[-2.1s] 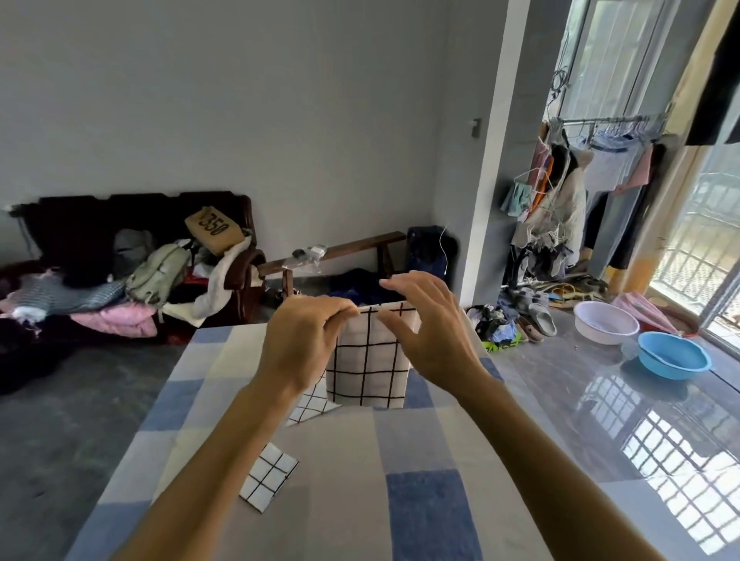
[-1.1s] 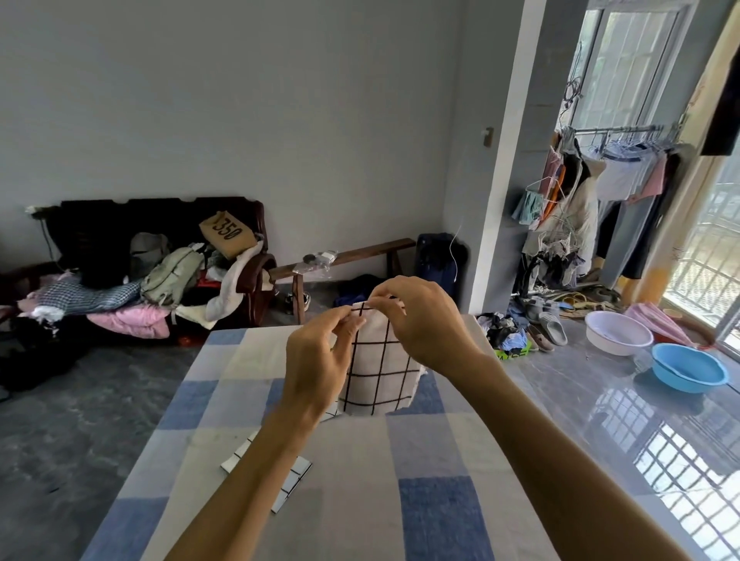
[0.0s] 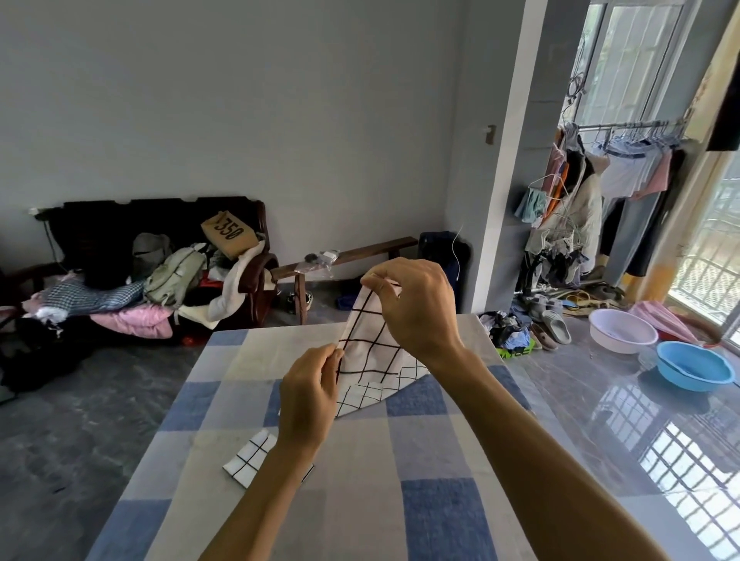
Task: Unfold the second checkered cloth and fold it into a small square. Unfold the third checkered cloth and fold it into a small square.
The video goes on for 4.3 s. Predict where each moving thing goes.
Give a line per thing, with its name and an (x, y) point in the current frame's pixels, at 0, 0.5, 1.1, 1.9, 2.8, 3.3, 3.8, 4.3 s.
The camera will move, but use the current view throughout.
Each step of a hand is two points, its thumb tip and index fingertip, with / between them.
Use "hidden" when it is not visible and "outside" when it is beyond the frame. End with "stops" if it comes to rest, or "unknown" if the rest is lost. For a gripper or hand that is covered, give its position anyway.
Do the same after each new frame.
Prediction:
white checkered cloth: (372, 341) (383, 360) (380, 366) (367, 426) (309, 429) (306, 498) (312, 507) (312, 507)
white checkered cloth: (376, 391) (376, 391) (376, 391) (376, 391) (376, 391) (376, 391) (376, 391) (349, 320)
left hand: (345, 353)/(339, 349) (344, 346)/(335, 332) (342, 394)/(339, 396) (357, 381)/(351, 373) (281, 416)/(279, 412) (272, 540)/(284, 534) (312, 444)/(311, 437) (336, 400)/(337, 386)
right hand: (364, 278)/(366, 276) (379, 300)/(375, 303) (377, 311)/(375, 309) (367, 378)/(369, 369) (331, 405)/(332, 403) (322, 523)/(327, 517) (347, 458)/(349, 455) (365, 401)/(368, 389)

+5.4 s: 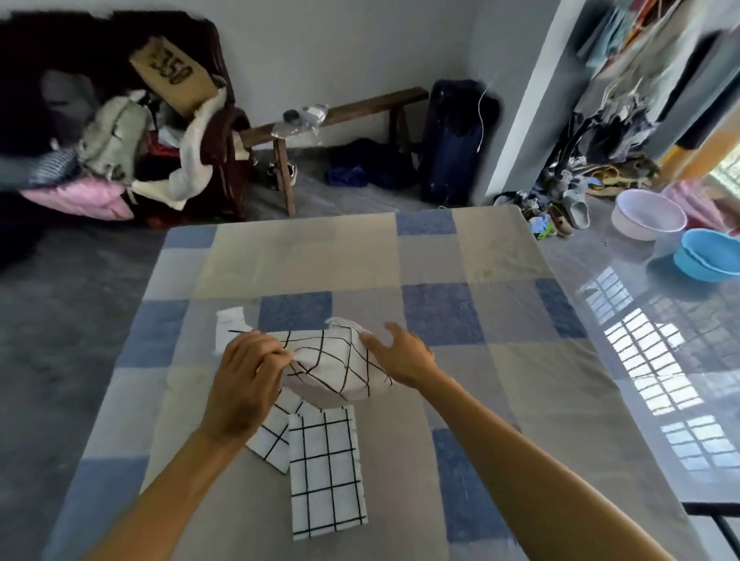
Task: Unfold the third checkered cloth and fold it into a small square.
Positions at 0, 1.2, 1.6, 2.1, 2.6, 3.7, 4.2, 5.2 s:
white checkered cloth: (318, 361) outside outside outside (470, 389) outside outside outside
left hand: (291, 356)/(287, 351) (240, 505)/(235, 491) (263, 521)/(269, 492) (240, 438)/(231, 410) (357, 246)/(366, 225) outside outside (375, 496)/(369, 498)
right hand: (361, 331)/(384, 324) outside/(265, 478) outside/(350, 522) (442, 394)/(444, 341) (668, 279)/(689, 277) outside outside (589, 504)/(590, 507)

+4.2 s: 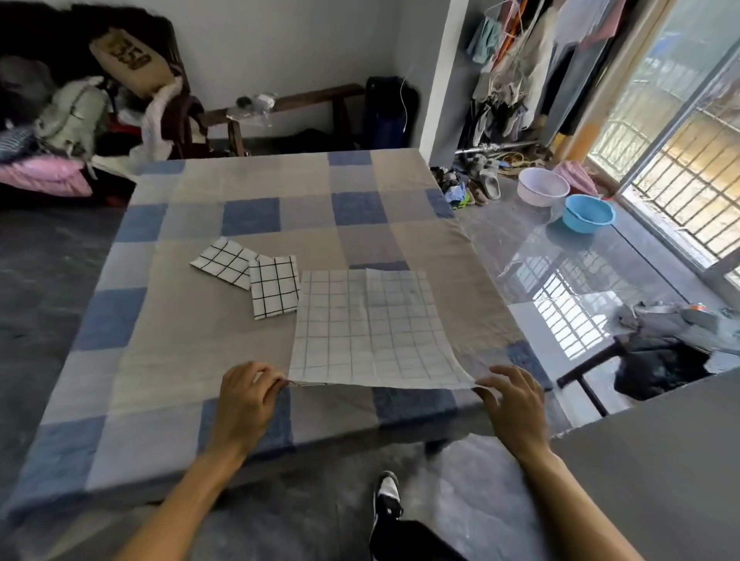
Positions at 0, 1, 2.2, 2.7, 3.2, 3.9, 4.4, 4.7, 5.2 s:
white checkered cloth: (372, 331) (373, 310) (370, 318) stops
left hand: (286, 377)/(279, 378) (306, 276)/(302, 279) (364, 302)/(353, 286) (368, 301)/(359, 283) (371, 306)/(363, 288) (368, 320)/(359, 300) (352, 333)/(339, 311) (358, 348)/(349, 325) (356, 358)/(345, 334)
right hand: (476, 393)/(477, 386) (437, 279)/(440, 285) (386, 302)/(392, 289) (382, 302)/(389, 289) (372, 306)/(377, 288) (374, 306)/(375, 290) (385, 326)/(389, 306) (371, 331)/(373, 313) (365, 345)/(371, 324)

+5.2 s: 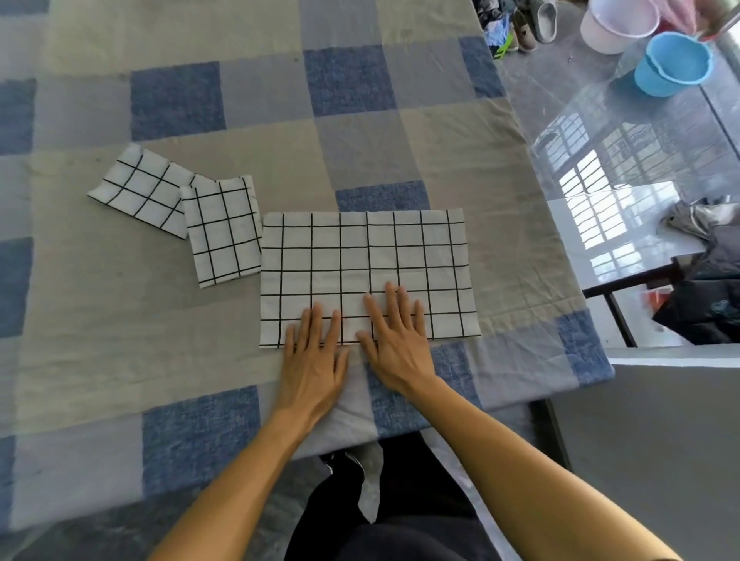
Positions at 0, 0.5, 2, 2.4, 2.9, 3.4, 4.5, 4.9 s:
white checkered cloth: (368, 278) (368, 278) (368, 278) (368, 278) (368, 278) (368, 278) (342, 266) (383, 307)
left hand: (347, 347)/(332, 309) (338, 359)/(323, 322) (324, 372)/(317, 337) (302, 371)/(293, 332) (385, 357)/(384, 345) (374, 334)/(378, 331) (387, 294)/(375, 292) (361, 289)/(370, 268)
right hand: (360, 329)/(369, 293) (412, 356)/(422, 317) (334, 372)/(343, 337) (432, 361)/(440, 330) (435, 361)/(439, 332) (421, 356)/(422, 326) (398, 306)/(402, 285) (442, 269)/(406, 256)

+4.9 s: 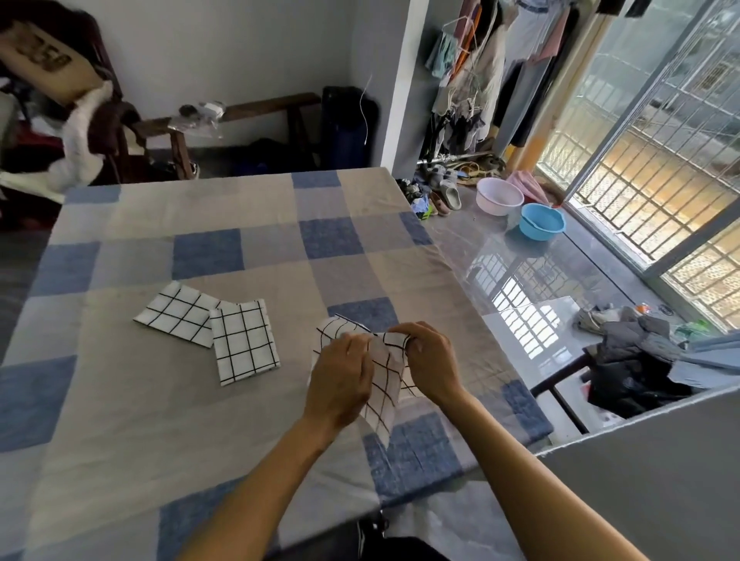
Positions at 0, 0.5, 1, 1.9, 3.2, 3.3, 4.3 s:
white checkered cloth: (376, 376) (376, 368) (377, 353) (383, 343) (351, 354) (352, 355) (344, 349)
left hand: (366, 350)/(369, 339) (374, 319)/(371, 321) (369, 316)/(363, 318) (360, 318)/(357, 315) (342, 312)/(334, 315) (342, 310)/(332, 315) (318, 297)/(315, 305)
right hand: (413, 338)/(390, 331) (429, 320)/(410, 316) (426, 308)/(414, 328) (414, 294)/(426, 278) (392, 319)/(392, 323) (398, 321)/(401, 326) (407, 356)/(389, 327)

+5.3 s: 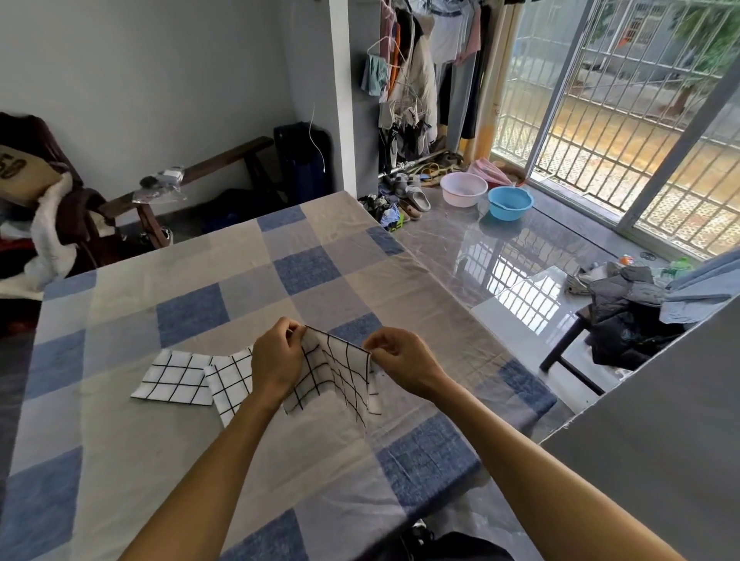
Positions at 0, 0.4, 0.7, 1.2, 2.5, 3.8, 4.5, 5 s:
white checkered cloth: (333, 372) (331, 366) (332, 361) (373, 370) (374, 383) (366, 355) (381, 335) (385, 366)
left hand: (302, 324)/(302, 334) (298, 320)/(297, 330) (307, 323)/(305, 331) (381, 343)/(371, 343) (371, 331)/(370, 324) (358, 313)/(357, 309) (319, 339)/(319, 341) (349, 328)/(336, 310)
right hand: (371, 351)/(365, 352) (390, 373)/(374, 361) (358, 356)/(365, 354) (367, 321)/(370, 343) (363, 311)/(358, 329) (357, 303)/(357, 306) (390, 251)/(391, 254) (365, 297)/(368, 294)

